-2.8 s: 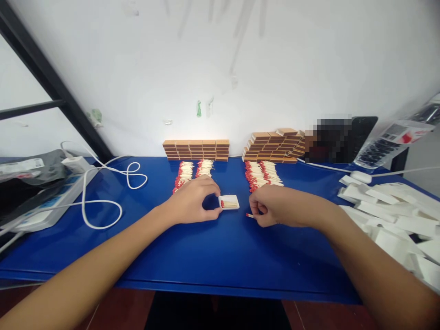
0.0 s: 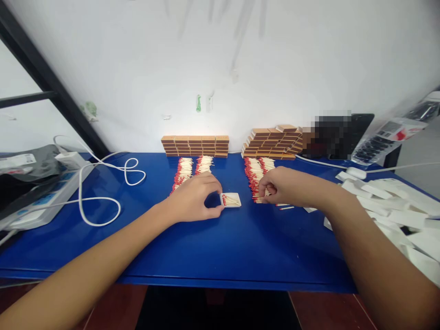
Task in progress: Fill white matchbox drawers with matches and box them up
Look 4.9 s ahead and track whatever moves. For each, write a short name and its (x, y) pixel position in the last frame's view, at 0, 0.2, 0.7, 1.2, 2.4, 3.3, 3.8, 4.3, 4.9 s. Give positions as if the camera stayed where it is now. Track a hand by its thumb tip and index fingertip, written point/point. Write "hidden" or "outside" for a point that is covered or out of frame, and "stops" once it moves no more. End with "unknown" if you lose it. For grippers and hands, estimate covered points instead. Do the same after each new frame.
red-tipped match: (262, 199) (262, 199) (247, 191) (231, 197) hidden hidden hidden hidden hidden
right hand: (262, 202)/(265, 203) (263, 204)/(268, 204) (245, 195)/(249, 196) (233, 199)/(233, 201) (248, 198)/(254, 198) (260, 208)/(266, 211) (260, 208)/(266, 210) (256, 206)/(265, 207) (259, 206)/(263, 206)

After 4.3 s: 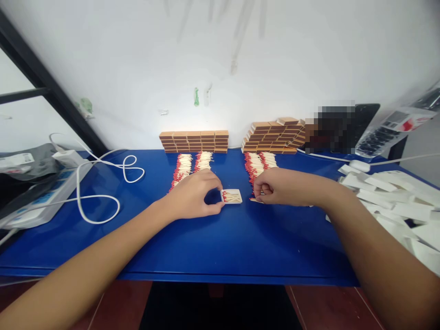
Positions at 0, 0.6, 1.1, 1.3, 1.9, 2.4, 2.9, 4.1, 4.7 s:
small bunch of red-tipped matches: (257, 200) (256, 197) (253, 195) (253, 195) (237, 190) (234, 195) (231, 195) (231, 195) hidden
right hand: (257, 201)/(265, 201) (260, 200)/(263, 201) (259, 198)/(261, 200) (256, 199)/(258, 199) (236, 192)/(240, 193) (240, 195)/(244, 196) (230, 197)/(233, 199) (236, 198)/(237, 203) (260, 201)/(262, 200)

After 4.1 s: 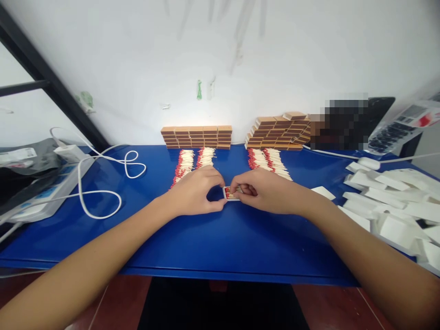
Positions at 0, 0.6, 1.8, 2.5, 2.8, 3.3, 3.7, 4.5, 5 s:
red-tipped match: hidden (262, 201) (265, 195) (264, 195) (255, 195) (251, 193) (235, 193) stops
right hand: (238, 195)/(239, 200) (262, 199)/(265, 198) (270, 198)/(270, 196) (270, 198)/(270, 201) (260, 198)/(260, 198) (252, 195)/(256, 196) (234, 198)/(236, 198) (245, 197)/(244, 198) (244, 196)/(246, 199)

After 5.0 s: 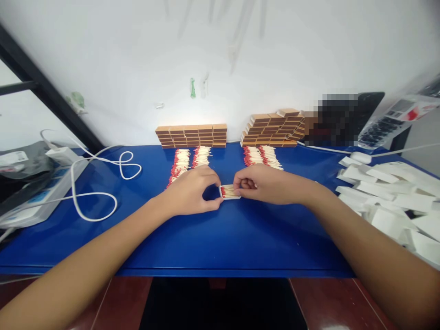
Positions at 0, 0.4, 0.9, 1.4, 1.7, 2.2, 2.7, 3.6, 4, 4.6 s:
red-tipped match: hidden (260, 186) (257, 189) (253, 187) (250, 187) (247, 184) hidden hidden hidden hidden
right hand: (240, 194)/(242, 196) (262, 187)/(262, 189) (256, 194)/(264, 193) (250, 192)/(258, 191) (248, 191)/(255, 191) (245, 190)/(251, 189) (234, 183)/(239, 185) (267, 189)/(265, 192) (265, 191)/(265, 193) (247, 192)/(256, 193)

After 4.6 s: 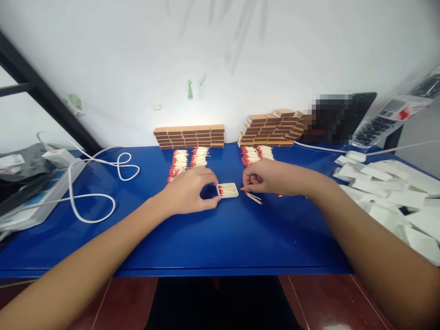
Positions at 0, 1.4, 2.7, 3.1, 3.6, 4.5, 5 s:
right hand: (246, 191)/(254, 192) (240, 186)/(245, 187) (255, 197)/(255, 198) (258, 196)/(255, 197) (258, 194)/(257, 195) (267, 196)/(271, 197) (256, 199)/(265, 200)

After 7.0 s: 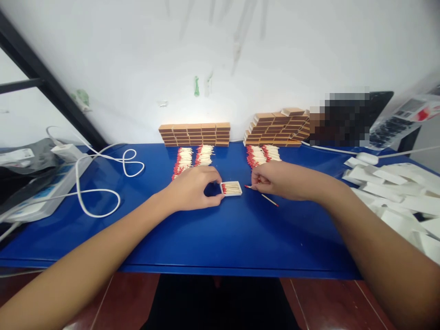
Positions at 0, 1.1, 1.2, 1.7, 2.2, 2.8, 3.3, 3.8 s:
small bunch of red-tipped matches: (252, 187) (231, 184) hidden hidden hidden hidden hidden hidden
red-tipped match: (270, 200) (270, 200) (270, 200) (270, 200) (270, 200) (265, 200) (251, 191) (235, 184)
right hand: (255, 189)/(260, 192) (233, 183)/(236, 185) (240, 175)/(246, 179) (267, 189)/(268, 190) (268, 194)/(284, 192) (269, 199)/(269, 201) (258, 195)/(264, 196) (241, 185)/(246, 188)

